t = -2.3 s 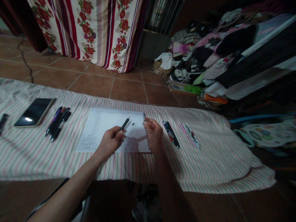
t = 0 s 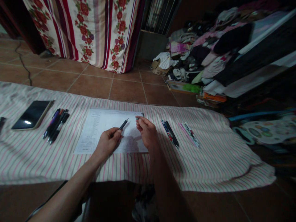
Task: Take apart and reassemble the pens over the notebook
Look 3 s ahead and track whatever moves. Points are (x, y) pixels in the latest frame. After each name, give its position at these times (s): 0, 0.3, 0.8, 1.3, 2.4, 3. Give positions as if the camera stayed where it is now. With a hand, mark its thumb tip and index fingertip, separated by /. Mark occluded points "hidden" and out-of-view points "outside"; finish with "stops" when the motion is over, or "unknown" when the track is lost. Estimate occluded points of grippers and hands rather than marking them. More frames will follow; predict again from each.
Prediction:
small metal pen tip: (137, 118) (137, 118) (137, 119) (137, 121) (135, 123) (132, 126)
right hand: (139, 119)/(136, 117) (138, 119)/(137, 117) (139, 121)/(137, 119) (138, 123)/(137, 120) (136, 124)/(134, 121) (132, 125)/(133, 123)

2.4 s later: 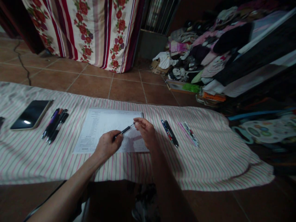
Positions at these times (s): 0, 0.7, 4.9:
right hand: (136, 123)/(134, 120) (132, 124)/(133, 122) (129, 123)/(128, 124)

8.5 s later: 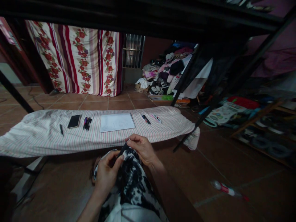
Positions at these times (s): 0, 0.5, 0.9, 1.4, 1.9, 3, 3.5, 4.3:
black retractable pen: (121, 152) (124, 153) (125, 153) (124, 153) (124, 155) (125, 155) (128, 153) (130, 150)
left hand: (123, 156)/(123, 154) (127, 157)/(126, 158) (129, 158)/(128, 159) (125, 159)/(124, 155) (125, 160)/(125, 155) (124, 159)/(125, 154) (128, 158)/(129, 154) (130, 154)/(130, 152)
right hand: (126, 142)/(128, 142) (129, 141)/(125, 141) (129, 142)/(126, 141) (130, 144)/(128, 144) (130, 145)/(127, 144) (131, 144)/(128, 145) (134, 143)/(131, 144) (136, 141)/(132, 143)

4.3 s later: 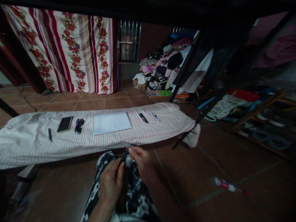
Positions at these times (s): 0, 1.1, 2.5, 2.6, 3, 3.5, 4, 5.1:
black retractable pen: (123, 159) (124, 152) (126, 115) (127, 114) (127, 114) (131, 111) (142, 108) (145, 118)
left hand: (123, 164)/(124, 160) (125, 155)/(127, 156) (122, 125)/(125, 125) stops
right hand: (129, 148)/(126, 149) (129, 152)/(126, 142) unknown

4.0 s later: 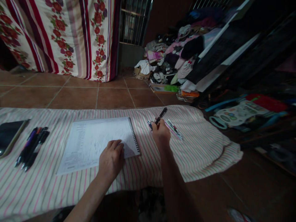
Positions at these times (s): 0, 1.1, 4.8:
black retractable pen: (160, 117) (159, 132) (160, 132)
right hand: (154, 122)/(156, 119) (163, 133)/(161, 131) (123, 132)/(122, 134)

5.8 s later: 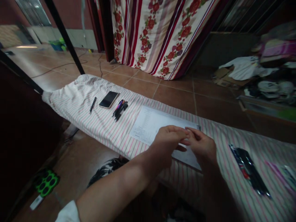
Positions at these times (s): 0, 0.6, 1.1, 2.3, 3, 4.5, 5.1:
black pen with thick grip: (122, 113) (122, 113) (123, 111) (153, 119) (169, 128) stops
left hand: (189, 135)/(189, 135) (117, 111)/(120, 110) (121, 112)/(121, 114) (156, 121)/(158, 119) (172, 130)/(174, 128) (189, 134)/(182, 129) (182, 131)/(179, 129)

